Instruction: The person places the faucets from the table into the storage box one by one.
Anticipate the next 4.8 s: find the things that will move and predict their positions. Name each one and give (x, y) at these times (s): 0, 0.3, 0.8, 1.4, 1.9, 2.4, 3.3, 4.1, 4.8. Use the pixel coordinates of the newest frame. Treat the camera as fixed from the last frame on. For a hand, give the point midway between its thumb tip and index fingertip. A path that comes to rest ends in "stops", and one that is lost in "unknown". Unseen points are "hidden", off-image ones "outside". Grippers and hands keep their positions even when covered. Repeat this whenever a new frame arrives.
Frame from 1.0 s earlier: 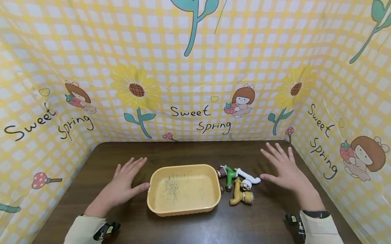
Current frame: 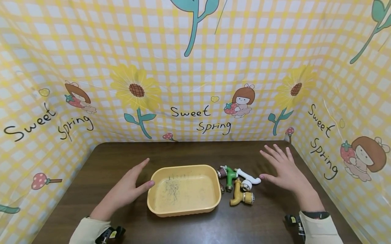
left hand: (146, 169) (146, 168) (147, 172) (148, 174) (151, 175) (151, 177) (150, 179) stops
right hand: (253, 163) (253, 163) (251, 165) (251, 166) (251, 167) (249, 172) (249, 176) stops

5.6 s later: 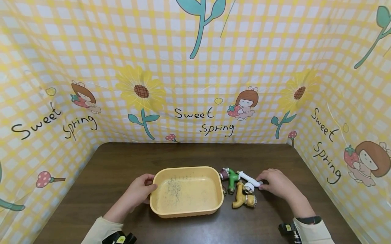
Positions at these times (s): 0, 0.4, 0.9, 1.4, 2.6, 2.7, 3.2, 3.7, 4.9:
white faucet: (250, 181) (251, 181) (252, 180) (251, 178) (248, 170) (247, 169) (244, 167) (239, 166) (225, 168)
right hand: (250, 184) (251, 183) (252, 181) (253, 179) (250, 175) (249, 174) (246, 173) (241, 172) (228, 173)

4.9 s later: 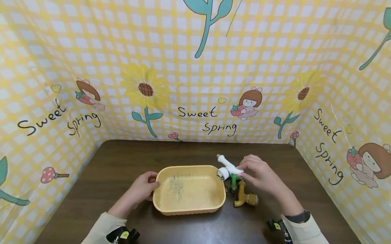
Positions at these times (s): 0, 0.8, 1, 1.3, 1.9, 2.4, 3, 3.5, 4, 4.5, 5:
white faucet: (229, 167) (222, 169) (220, 169) (217, 170) (213, 170) (206, 172) (200, 173) (195, 175) (191, 177) (188, 180) (184, 183)
right hand: (231, 172) (225, 174) (223, 174) (220, 175) (215, 175) (210, 176) (203, 177) (199, 178) (195, 181) (191, 182) (188, 185)

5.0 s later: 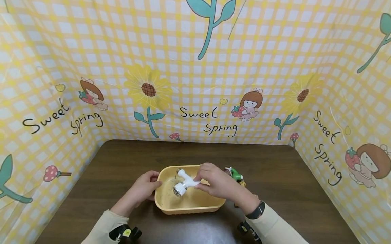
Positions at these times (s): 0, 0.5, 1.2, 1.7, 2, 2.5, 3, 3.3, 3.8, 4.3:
white faucet: (186, 182) (183, 184) (180, 186) (178, 187) (177, 189) (175, 190) (174, 192) stops
right hand: (189, 184) (186, 185) (182, 188) (180, 189) (179, 190) (178, 192) (176, 193) (176, 193) stops

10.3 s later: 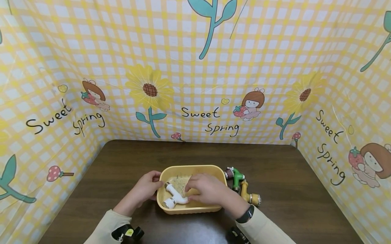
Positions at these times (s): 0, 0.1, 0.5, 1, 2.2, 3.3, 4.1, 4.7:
right hand: (181, 194) (181, 194) (182, 192) (184, 191) (192, 188) (201, 186) (209, 185) (214, 184)

